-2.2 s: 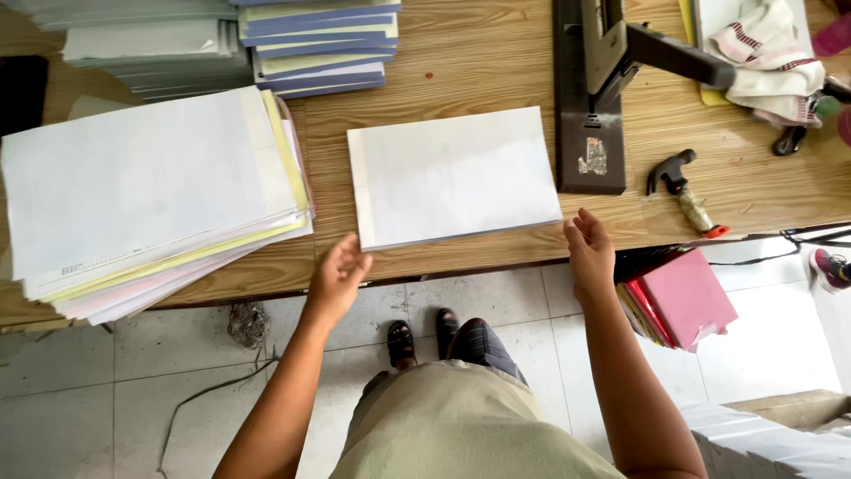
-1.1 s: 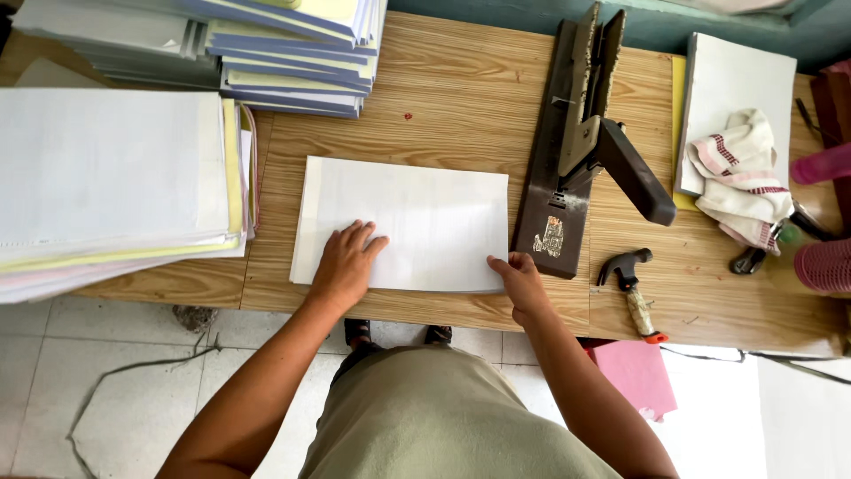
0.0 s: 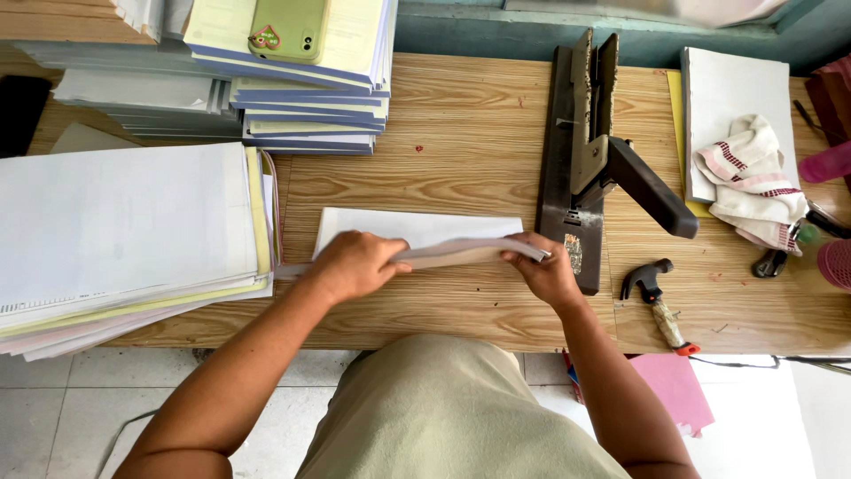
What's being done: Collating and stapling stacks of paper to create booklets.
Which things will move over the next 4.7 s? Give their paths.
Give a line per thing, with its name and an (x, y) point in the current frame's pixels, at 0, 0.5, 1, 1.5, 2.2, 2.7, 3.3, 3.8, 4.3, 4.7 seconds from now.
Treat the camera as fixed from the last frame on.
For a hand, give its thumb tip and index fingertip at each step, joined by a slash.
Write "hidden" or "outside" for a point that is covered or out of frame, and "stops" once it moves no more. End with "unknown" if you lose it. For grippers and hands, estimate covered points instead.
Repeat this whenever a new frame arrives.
white paper stack with brown backing sheet: (419, 242) (435, 213) (438, 189) (435, 216) (421, 221) (415, 172) (459, 162) (461, 184) (456, 192) (455, 183)
left hand: (406, 270)/(402, 260) (345, 210)/(333, 193) (359, 203)/(352, 189) (351, 216)/(340, 193) (357, 230)/(341, 211) (361, 205)/(350, 178) (410, 189)/(400, 175) (415, 215)/(404, 200) (410, 203)/(399, 182) (409, 185)/(399, 174)
right hand: (492, 258)/(496, 242) (538, 203)/(539, 201) (524, 213)/(527, 215) (520, 224)/(532, 217) (418, 223)/(410, 155) (477, 184)/(483, 174) (492, 196)/(494, 197) (476, 217)/(484, 212) (475, 226)/(484, 213) (498, 203)/(505, 186)

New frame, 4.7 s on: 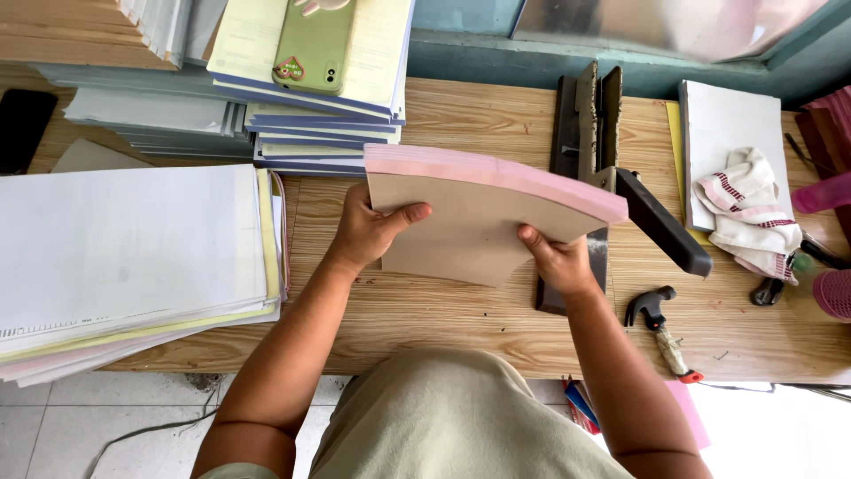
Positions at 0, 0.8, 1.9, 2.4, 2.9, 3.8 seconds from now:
white paper stack with brown backing sheet: (476, 213) (485, 214) (447, 250) (426, 286) (408, 303) (429, 272)
left hand: (432, 216)/(422, 204) (446, 213)/(434, 199) (354, 214)/(390, 208) (376, 326)/(358, 321) (337, 328)/(322, 307) (353, 291)/(346, 272)
right hand: (515, 231)/(521, 213) (521, 230)/(527, 219) (485, 270)/(469, 251) (417, 352)/(407, 330) (496, 276)/(502, 264) (494, 281)/(501, 279)

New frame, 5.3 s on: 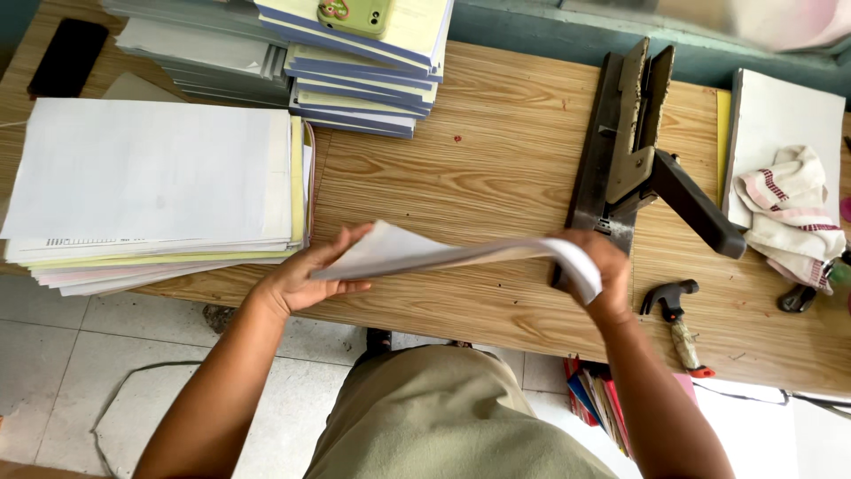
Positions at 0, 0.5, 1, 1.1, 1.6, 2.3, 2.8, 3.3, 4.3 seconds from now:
white paper stack with brown backing sheet: (459, 254) (471, 219) (464, 218) (463, 217) (472, 227) (467, 224) (454, 230) (464, 196) (505, 199)
left hand: (339, 239)/(364, 226) (384, 213)/(372, 201) (388, 214)/(374, 205) (381, 207)/(365, 190) (435, 213)/(437, 199) (440, 220)/(435, 204) (429, 220)/(439, 199) (363, 221)/(362, 159) (453, 208)/(439, 192)
right hand: (555, 253)/(550, 247) (571, 231)/(576, 234) (537, 253)/(543, 246) (535, 256)/(541, 250) (548, 261)/(550, 254) (507, 249)/(523, 187) (487, 227)/(486, 206) (536, 221)/(542, 220) (517, 241)/(524, 231)

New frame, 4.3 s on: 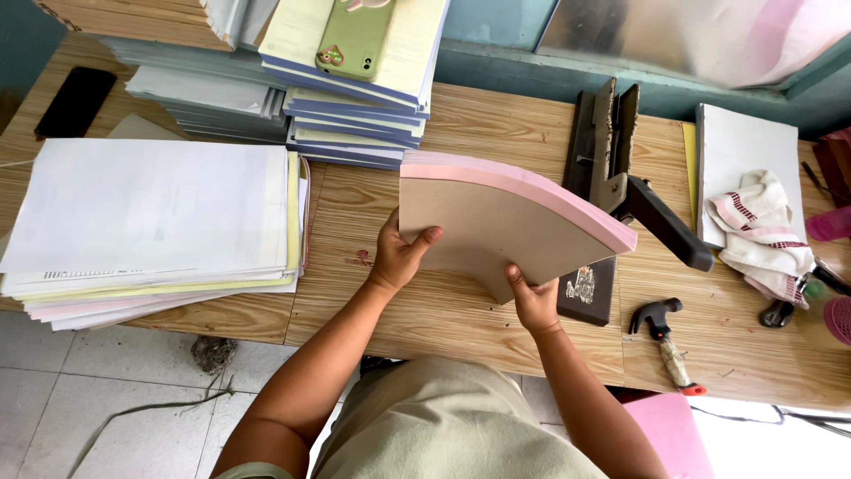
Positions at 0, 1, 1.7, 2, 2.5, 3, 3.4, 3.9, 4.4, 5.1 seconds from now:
white paper stack with brown backing sheet: (495, 220) (443, 278) (420, 302) (427, 302) (523, 302) (544, 283) (545, 279) (544, 281) (539, 277) (539, 276)
left hand: (446, 229)/(432, 215) (360, 270)/(382, 280) (362, 327)/(346, 307) (363, 320)/(349, 297) (453, 294)/(445, 271) (485, 280)/(469, 261) (489, 277)/(472, 257) (483, 276)/(470, 257) stops
right hand: (508, 260)/(515, 251) (474, 300)/(463, 287) (503, 295)/(539, 258) (506, 300)/(509, 306) (596, 326)/(598, 333) (623, 301)/(625, 308) (628, 299)/(633, 306) (643, 288)/(640, 289) (636, 294)/(639, 291) (634, 258)/(652, 246)

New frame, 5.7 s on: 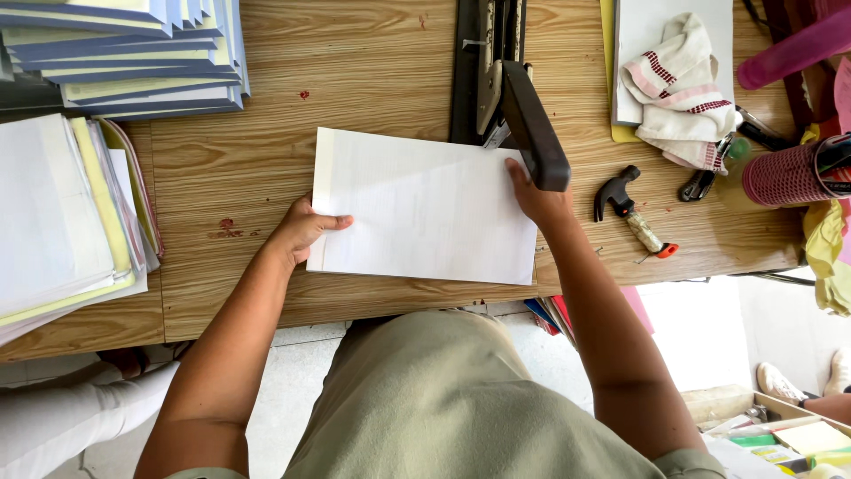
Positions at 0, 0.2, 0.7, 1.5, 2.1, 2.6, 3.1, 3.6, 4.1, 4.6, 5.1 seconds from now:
white paper stack with brown backing sheet: (425, 208) (423, 207) (419, 209) (440, 213) (437, 210) (438, 210) (437, 213) (430, 225) stops
left hand: (353, 222)/(341, 198) (351, 220)/(339, 196) (312, 207)/(333, 208) (429, 254)/(428, 250) (435, 253)/(432, 249) (437, 253)/(434, 248) (436, 254)/(429, 249) (431, 262)/(425, 256) stops
right hand: (507, 158)/(529, 130) (528, 207)/(545, 204) (501, 253)/(501, 254) (522, 257)/(519, 257) (516, 167)/(530, 137) (495, 173)/(512, 146) (530, 187)/(559, 167) (514, 184)/(526, 156) (488, 171)/(486, 158) (487, 176)/(486, 161) (529, 241)/(528, 212)

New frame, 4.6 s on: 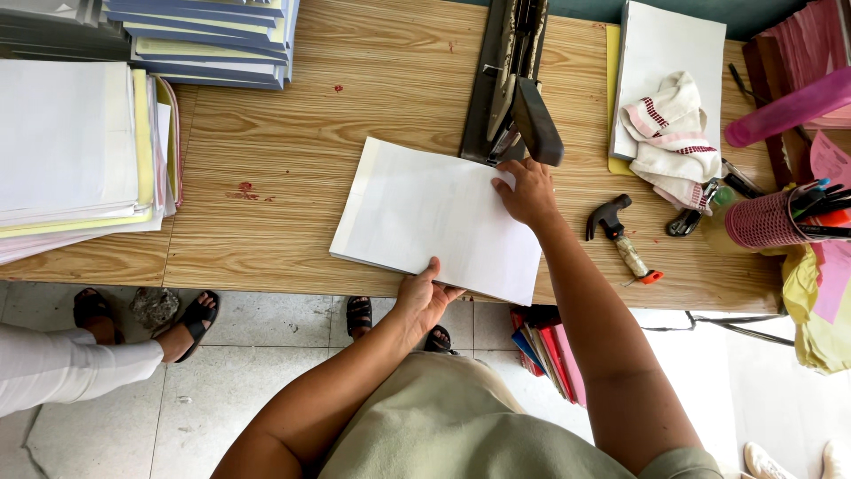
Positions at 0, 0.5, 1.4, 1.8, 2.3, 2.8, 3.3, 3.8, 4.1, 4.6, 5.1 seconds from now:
white paper stack with brown backing sheet: (440, 221) (443, 218) (450, 216) (450, 217) (446, 220) (445, 220) (459, 222) (458, 219) (449, 250) (441, 256) (441, 248)
left hand: (436, 258)/(437, 256) (435, 258)/(434, 255) (403, 255)/(401, 253) (405, 258)/(401, 255) (403, 257)/(401, 257) (403, 256)/(405, 260) (350, 233)/(314, 210) (357, 211)/(367, 204) (327, 190)/(345, 192) (328, 209)/(344, 211) (310, 180)/(336, 198)
right hand: (498, 181)/(499, 168) (530, 239)/(532, 211) (461, 291)/(451, 264) (491, 299)/(506, 257) (541, 273)/(535, 248) (495, 290)/(499, 260) (541, 281)/(527, 260) (571, 263)/(554, 250) (573, 275)/(562, 256) (553, 286)/(540, 266) (550, 284)/(540, 263)

